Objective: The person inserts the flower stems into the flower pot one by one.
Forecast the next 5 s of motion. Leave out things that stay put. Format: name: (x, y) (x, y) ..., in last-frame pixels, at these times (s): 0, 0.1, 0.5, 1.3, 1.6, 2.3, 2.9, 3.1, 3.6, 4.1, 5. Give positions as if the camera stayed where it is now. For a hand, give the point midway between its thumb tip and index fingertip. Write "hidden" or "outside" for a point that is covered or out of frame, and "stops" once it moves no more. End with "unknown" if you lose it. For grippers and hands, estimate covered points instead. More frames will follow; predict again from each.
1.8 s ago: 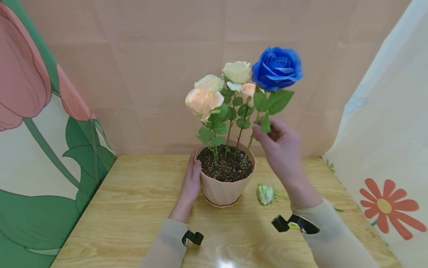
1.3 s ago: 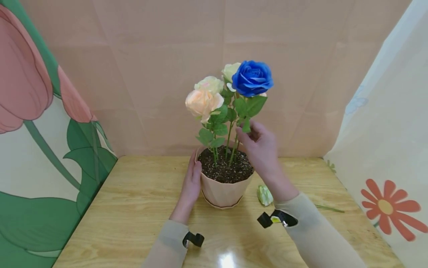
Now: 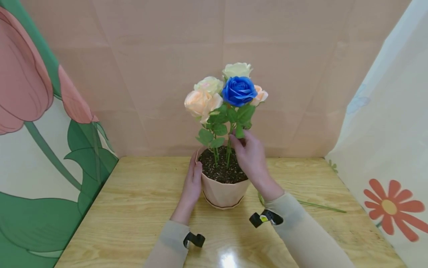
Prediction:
right hand: (238, 136) (237, 137) (236, 140) (234, 141) (235, 141) (235, 141) (236, 141) (238, 142) (250, 147) (267, 153) (292, 169)

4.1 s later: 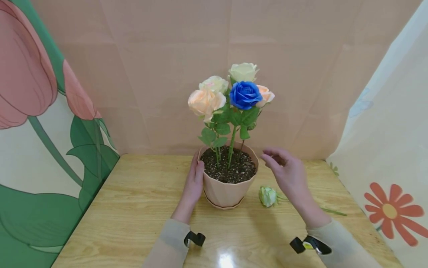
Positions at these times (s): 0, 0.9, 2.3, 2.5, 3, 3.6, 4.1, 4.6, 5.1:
right hand: (271, 154) (295, 170) (312, 192) (311, 195) (310, 199) (308, 203) stops

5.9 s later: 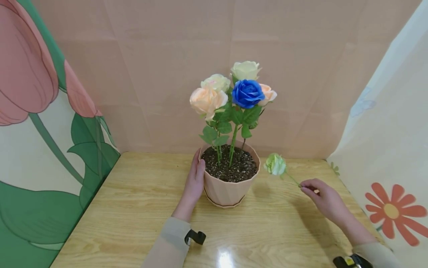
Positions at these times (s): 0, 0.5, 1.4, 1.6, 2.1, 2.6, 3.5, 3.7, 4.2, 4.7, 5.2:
light green rose: (278, 166) (291, 154) (313, 130) (316, 126) (326, 111) (326, 94) (289, 92) (282, 96) (274, 103) (265, 106) (257, 109)
right hand: (309, 187) (311, 180) (310, 167) (309, 164) (308, 152) (299, 140) (273, 135) (268, 137) (261, 140) (255, 143) (251, 145)

